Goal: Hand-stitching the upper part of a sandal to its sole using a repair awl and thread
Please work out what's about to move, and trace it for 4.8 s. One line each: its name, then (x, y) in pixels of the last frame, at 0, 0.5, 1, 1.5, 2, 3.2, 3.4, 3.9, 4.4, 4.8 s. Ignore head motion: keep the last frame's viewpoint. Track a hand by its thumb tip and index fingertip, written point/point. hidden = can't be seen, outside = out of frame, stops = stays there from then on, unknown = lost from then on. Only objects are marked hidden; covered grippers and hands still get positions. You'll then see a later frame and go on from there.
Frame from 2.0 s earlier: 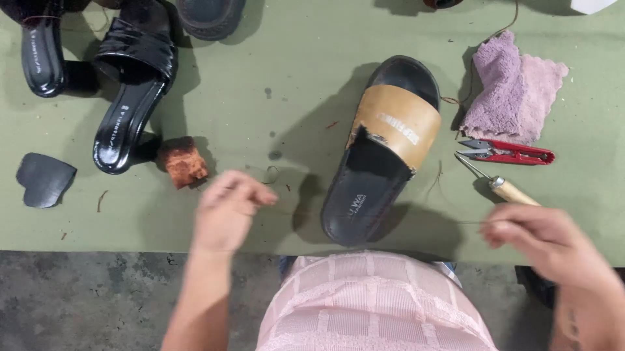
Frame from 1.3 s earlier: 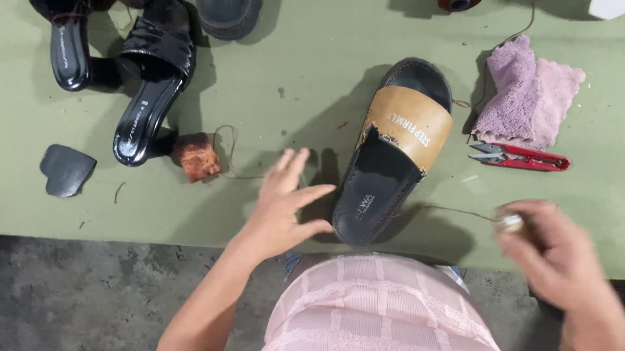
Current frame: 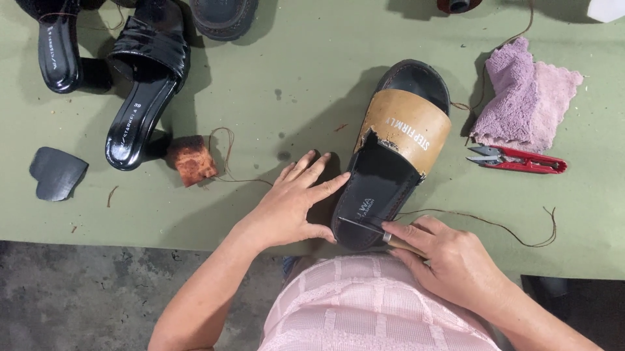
awl with wooden handle: (390, 238) (389, 236) (375, 231) (366, 225) (382, 240) (388, 244) (388, 243) (392, 242) (392, 242) (391, 247)
length of brown thread: (228, 171) (228, 171) (228, 171) (228, 171) (228, 171) (250, 180) (251, 179) (250, 177) (242, 173) (242, 173)
left hand: (336, 240)/(348, 174) (336, 239)/(347, 174) (333, 237)/(348, 177) (332, 237)/(354, 171) (344, 249)/(335, 184) (335, 219)/(333, 222) (331, 219)/(328, 224) (313, 227)/(312, 229) (340, 192)/(345, 163) (399, 193)/(390, 125)
right hand: (395, 251)/(386, 224) (396, 250)/(385, 224) (401, 255)/(372, 228) (391, 251)/(360, 222) (388, 254)/(371, 231) (391, 254)/(377, 234) (392, 255)/(376, 233) (397, 249)/(376, 233) (396, 251)/(377, 234) (394, 260)/(383, 235)

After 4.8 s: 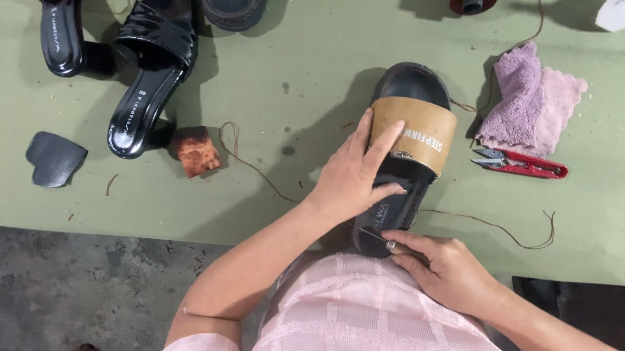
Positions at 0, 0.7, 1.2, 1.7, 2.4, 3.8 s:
black slide sandal with tan strap: (407, 161) (402, 175) (401, 174) (402, 175) (406, 177) (404, 164)
awl with wooden handle: (394, 247) (369, 251) (384, 248) (403, 260) (427, 269) (415, 253)
length of brown thread: (256, 170) (256, 170) (256, 170) (256, 170) (256, 170) (318, 199)
left hand: (403, 193)/(399, 125) (428, 209)/(427, 131) (419, 190)/(402, 160) (405, 186)/(402, 161) (400, 172)/(423, 140) (361, 224)/(361, 225)
right hand: (396, 259)/(385, 234) (374, 264)/(358, 237) (403, 267)/(384, 248) (410, 266)/(388, 255) (434, 280)/(410, 263) (423, 267)/(403, 237)

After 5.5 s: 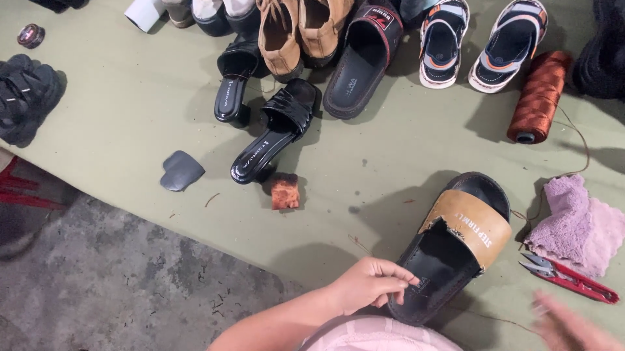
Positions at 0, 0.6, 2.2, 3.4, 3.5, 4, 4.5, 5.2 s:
length of brown thread: (369, 252) (366, 248) (371, 258) (356, 216) (354, 214) (355, 224) (360, 218) (361, 213)
left hand: (405, 283)/(417, 285) (407, 284)/(418, 286) (379, 272)/(371, 281) (328, 214)/(330, 221) (339, 221)/(337, 216) (393, 283)/(379, 289) (410, 303)/(390, 286) (410, 303)/(390, 291)
right hand: (538, 314)/(533, 307) (423, 302)/(431, 290) (616, 347)/outside (413, 315)/(422, 296) (416, 315)/(424, 298) (413, 291)/(420, 290) (419, 294)/(427, 295) (586, 312)/(595, 314)

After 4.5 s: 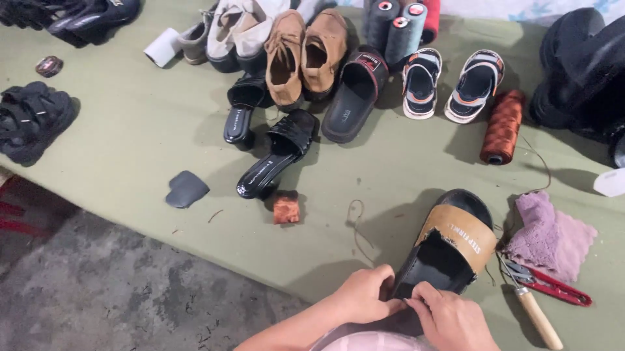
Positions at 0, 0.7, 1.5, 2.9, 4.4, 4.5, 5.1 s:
awl with wooden handle: (528, 303) (528, 303) (519, 307) (447, 324) (422, 316) (418, 313) (434, 319)
left hand: (406, 306)/(387, 292) (406, 305)/(387, 297) (387, 286)/(385, 277) (388, 312)/(404, 265) (390, 310)/(401, 268) (390, 311)/(401, 268) (383, 293)/(394, 276)
right hand: (413, 303)/(421, 304) (568, 324)/(577, 325) (518, 324)/(527, 295) (452, 335)/(446, 319) (430, 343)/(417, 312) (427, 337)/(413, 310) (437, 333)/(422, 308)

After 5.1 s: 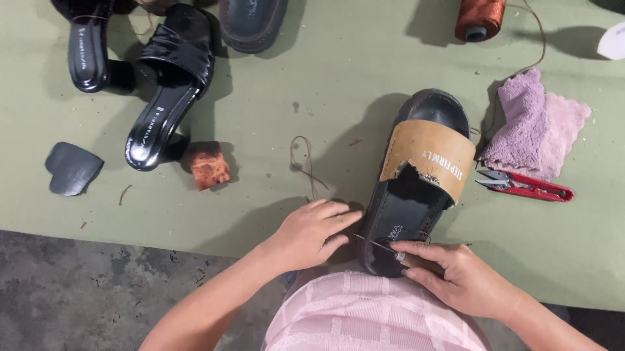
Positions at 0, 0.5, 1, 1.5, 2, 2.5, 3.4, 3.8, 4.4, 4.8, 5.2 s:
black slide sandal with tan strap: (418, 182) (418, 182) (418, 182) (431, 178) (422, 182) (419, 178) (403, 185) stops
awl with wooden handle: (405, 258) (408, 260) (410, 263) (408, 262) (415, 270) (419, 276) (392, 264) (403, 271) (402, 268) (413, 274) (413, 273)
left hand: (348, 239)/(358, 216) (349, 233)/(350, 238) (334, 235)/(339, 228) (457, 229)/(454, 158) (440, 208)/(445, 157) (427, 209)/(446, 158) (433, 217)/(438, 151) (432, 216)/(427, 152) (425, 223)/(425, 153) stops
right hand: (409, 272)/(391, 247) (415, 269)/(394, 247) (415, 258)/(391, 250) (413, 265)/(392, 250) (421, 284)/(405, 254) (425, 281)/(405, 264) (402, 278)/(381, 252) (413, 284)/(390, 260) (426, 289)/(398, 264) (422, 283)/(397, 265) (425, 282)/(401, 263)

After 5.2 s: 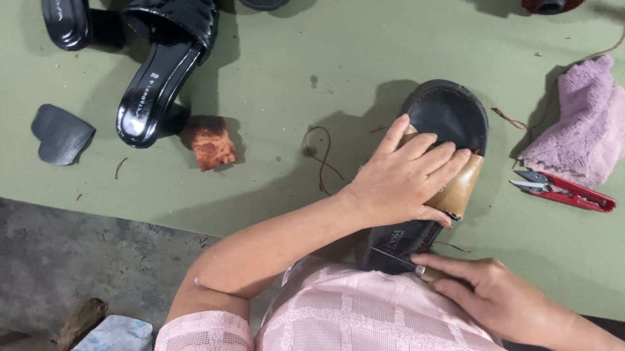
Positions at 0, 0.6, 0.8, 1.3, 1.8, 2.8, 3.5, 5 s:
awl with wooden handle: (424, 272) (436, 276) (429, 275) (429, 276) (427, 271) (421, 266) (424, 274) (530, 244)
length of brown thread: (324, 163) (324, 163) (324, 163) (349, 186) (351, 185) (352, 185) (350, 184) (348, 178)
left hand: (447, 224)/(463, 150) (445, 210)/(470, 167) (379, 216)/(383, 211) (370, 245)/(351, 245) (372, 235)/(366, 238) (367, 238)/(364, 241) (369, 246)/(367, 247) (356, 236)/(375, 238)
right hand: (436, 282)/(412, 259) (446, 295)/(427, 262) (440, 297)/(426, 265) (438, 297)/(427, 262) (437, 291)/(426, 254) (428, 285)/(422, 248) (433, 292)/(429, 264) (539, 258)/(542, 234)

